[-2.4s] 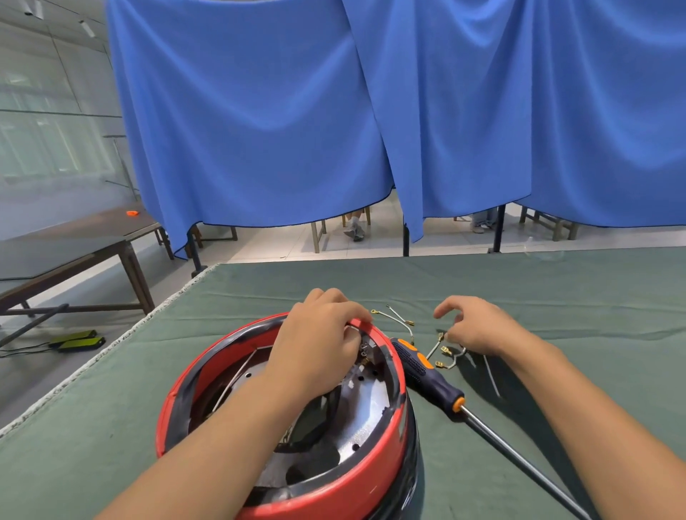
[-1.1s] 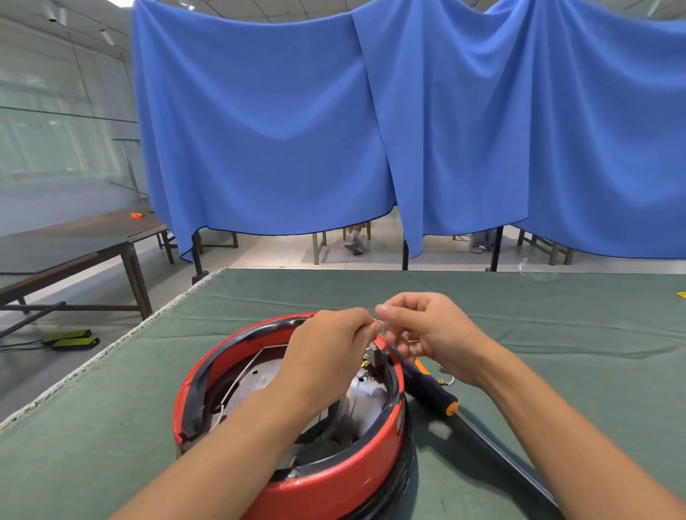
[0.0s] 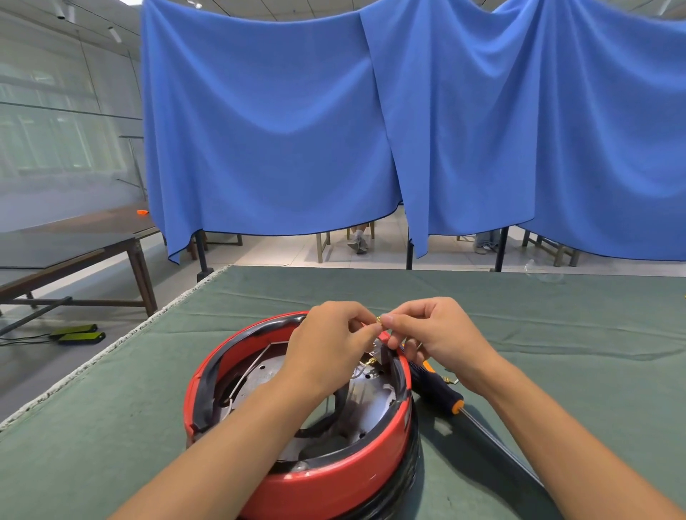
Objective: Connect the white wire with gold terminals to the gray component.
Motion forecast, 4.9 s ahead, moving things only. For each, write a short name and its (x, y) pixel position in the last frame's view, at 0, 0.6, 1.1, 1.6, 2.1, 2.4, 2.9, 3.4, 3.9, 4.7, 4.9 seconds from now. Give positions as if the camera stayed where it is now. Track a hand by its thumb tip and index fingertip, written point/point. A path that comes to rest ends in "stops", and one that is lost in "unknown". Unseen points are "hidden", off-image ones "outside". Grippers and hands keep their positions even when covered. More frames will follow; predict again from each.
red and black round cooker base: (301, 418) (306, 423) (305, 426) (300, 429) (297, 429) (297, 429) (296, 430) (297, 434) (295, 430) (296, 426) (297, 424)
short white wire with gold ring terminal: (379, 323) (346, 375) (342, 378) (343, 377) (341, 376) (343, 377) (344, 377) (357, 371) hidden hidden hidden
white wire with three gold terminals: (451, 380) (451, 380) (451, 380) (451, 380) (451, 380) (451, 380) (451, 380) (451, 380) (474, 378) (477, 330) (472, 302)
left hand: (379, 320)/(381, 327) (368, 337)/(369, 345) (358, 365)/(350, 367) (363, 363)/(358, 365) (363, 359)/(356, 362) (364, 360)/(357, 362) (368, 351)/(363, 359) (341, 342)/(336, 356) (382, 327)/(382, 319) (373, 328)/(380, 322) (379, 319)/(379, 328)
right hand: (379, 317)/(378, 330) (379, 322)/(378, 323) (375, 317)/(386, 342) (374, 316)/(387, 341) (375, 317)/(388, 344) (374, 317)/(388, 341) (376, 315)/(386, 342) (386, 311)/(389, 333) (465, 352)/(446, 357) (458, 322)/(459, 308) (455, 299)/(459, 286)

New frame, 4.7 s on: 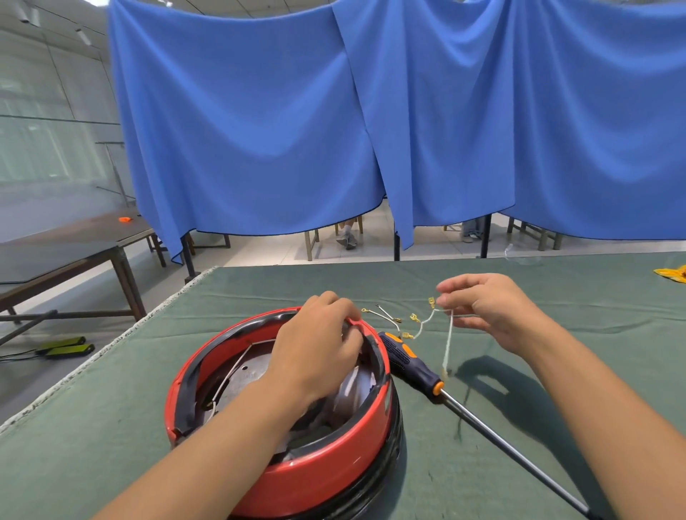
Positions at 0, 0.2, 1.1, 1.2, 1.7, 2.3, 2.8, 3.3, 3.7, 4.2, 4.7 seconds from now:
white wire with three gold terminals: (442, 311) (431, 286) (320, 311) (316, 321) (319, 340) stops
left hand: (353, 318)/(361, 312) (359, 309)/(360, 318) (298, 297)/(299, 301) (296, 310)/(298, 312) (301, 327)/(303, 327) (311, 335)/(310, 337) (306, 336)/(307, 341) (304, 330)/(305, 334) stops
right hand: (436, 308)/(436, 294) (432, 285)/(435, 273) (345, 312)/(348, 291) (352, 307)/(352, 289) (333, 278)/(323, 278) (326, 310)/(303, 307) (327, 310)/(304, 305) (319, 309)/(302, 309) stops

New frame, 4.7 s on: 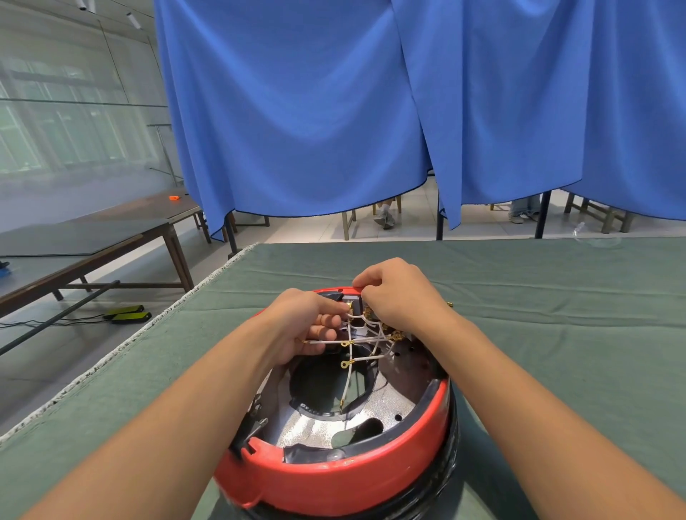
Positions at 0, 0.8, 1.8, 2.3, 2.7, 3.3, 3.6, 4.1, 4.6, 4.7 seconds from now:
left hand: (350, 309)/(349, 316) (349, 311)/(351, 311) (349, 308)/(350, 307) (353, 310)/(357, 317) (351, 309)/(353, 313) (341, 305)/(336, 324) (361, 291)/(362, 284) (368, 302)/(360, 308) (360, 306)/(362, 314) (358, 305)/(361, 314)
right hand: (367, 288)/(348, 284) (376, 293)/(347, 283) (373, 287)/(346, 284) (369, 284)/(347, 282) (370, 285)/(347, 282) (369, 276)/(347, 283) (368, 284)/(349, 294) (367, 277)/(353, 290) (369, 277)/(358, 292) (371, 278)/(361, 290)

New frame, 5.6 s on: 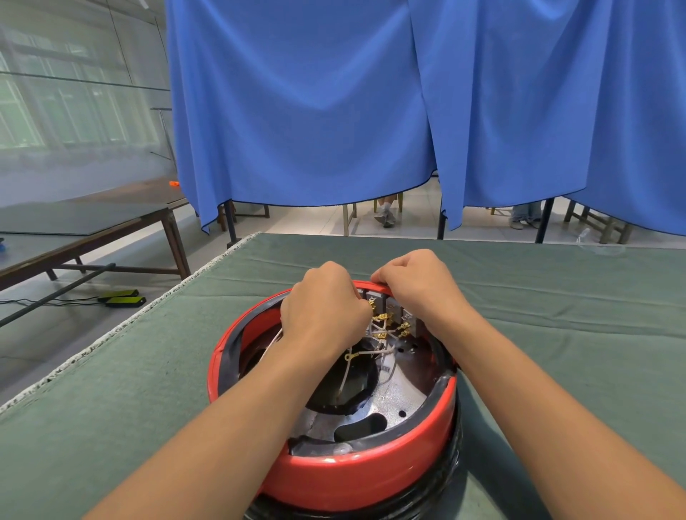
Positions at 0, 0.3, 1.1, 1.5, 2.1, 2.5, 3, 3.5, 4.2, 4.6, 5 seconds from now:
white wire with three gold terminals: (379, 326) (381, 325) (382, 326) (381, 326) (382, 325) (391, 322) (388, 323) (399, 323) (388, 324) stops
left hand: (354, 297)/(356, 302) (357, 297)/(356, 299) (362, 295)/(360, 303) (367, 297)/(365, 310) (364, 288)/(362, 297) (368, 289)/(364, 297) (370, 288)/(358, 297) (391, 306)/(388, 313) (383, 308)/(375, 322) (384, 307)/(377, 322) (387, 303)/(380, 319)
right hand: (385, 274)/(381, 282) (386, 274)/(380, 281) (383, 273)/(378, 283) (382, 274)/(378, 283) (384, 274)/(379, 284) (386, 277)/(398, 288) (385, 269)/(382, 279) (405, 288)/(386, 295) (398, 276)/(390, 296) stops

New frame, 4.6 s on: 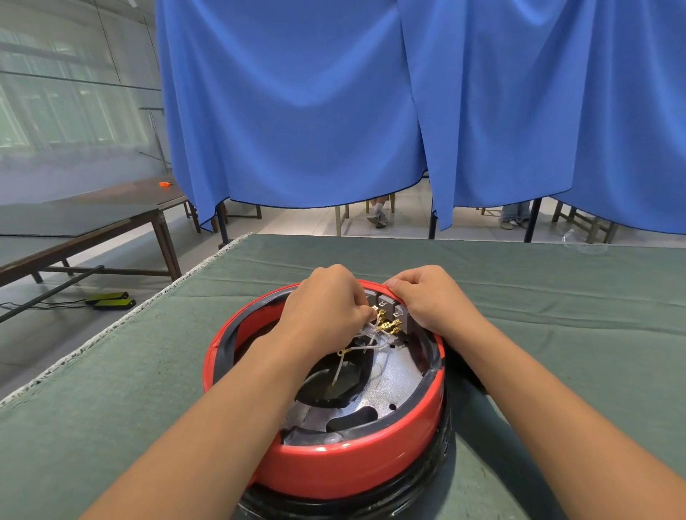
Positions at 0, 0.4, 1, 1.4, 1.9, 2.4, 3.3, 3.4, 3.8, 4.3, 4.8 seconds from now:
left hand: (375, 305)/(368, 320) (378, 301)/(371, 317) (383, 302)/(374, 314) (382, 304)/(373, 317) (380, 299)/(374, 310) (374, 289)/(370, 297) (349, 280)/(355, 298) (340, 285)/(350, 301) (364, 292)/(363, 312) (364, 293)/(355, 313) (356, 298)/(360, 311)
right hand: (388, 275)/(387, 295) (387, 276)/(382, 297) (388, 275)/(387, 294) (388, 275)/(386, 293) (388, 274)/(392, 291) (388, 274)/(393, 293) (387, 275)/(389, 296) (386, 275)/(389, 294) (368, 279)/(364, 278) stops

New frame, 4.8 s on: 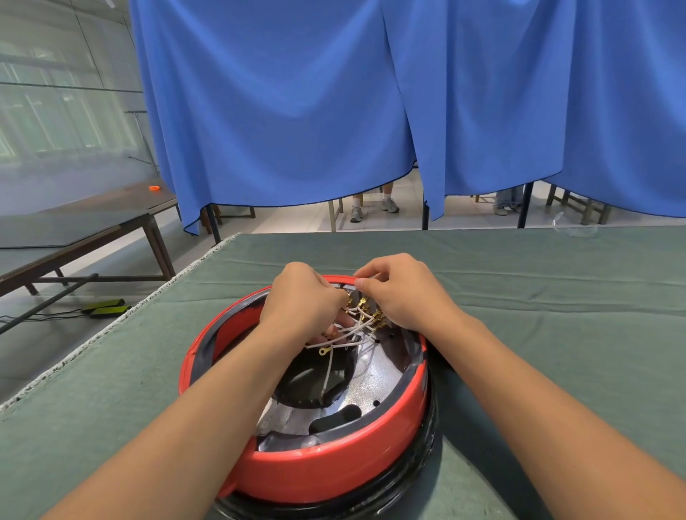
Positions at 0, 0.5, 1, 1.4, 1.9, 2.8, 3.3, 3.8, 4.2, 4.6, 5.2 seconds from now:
left hand: (340, 296)/(344, 308) (350, 296)/(346, 310) (339, 304)/(339, 307) (338, 303)/(341, 311) (340, 301)/(343, 309) (343, 289)/(351, 312) (348, 284)/(344, 299) (342, 284)/(344, 301) (330, 276)/(333, 296) (327, 289)/(330, 310) (320, 269)/(326, 275)

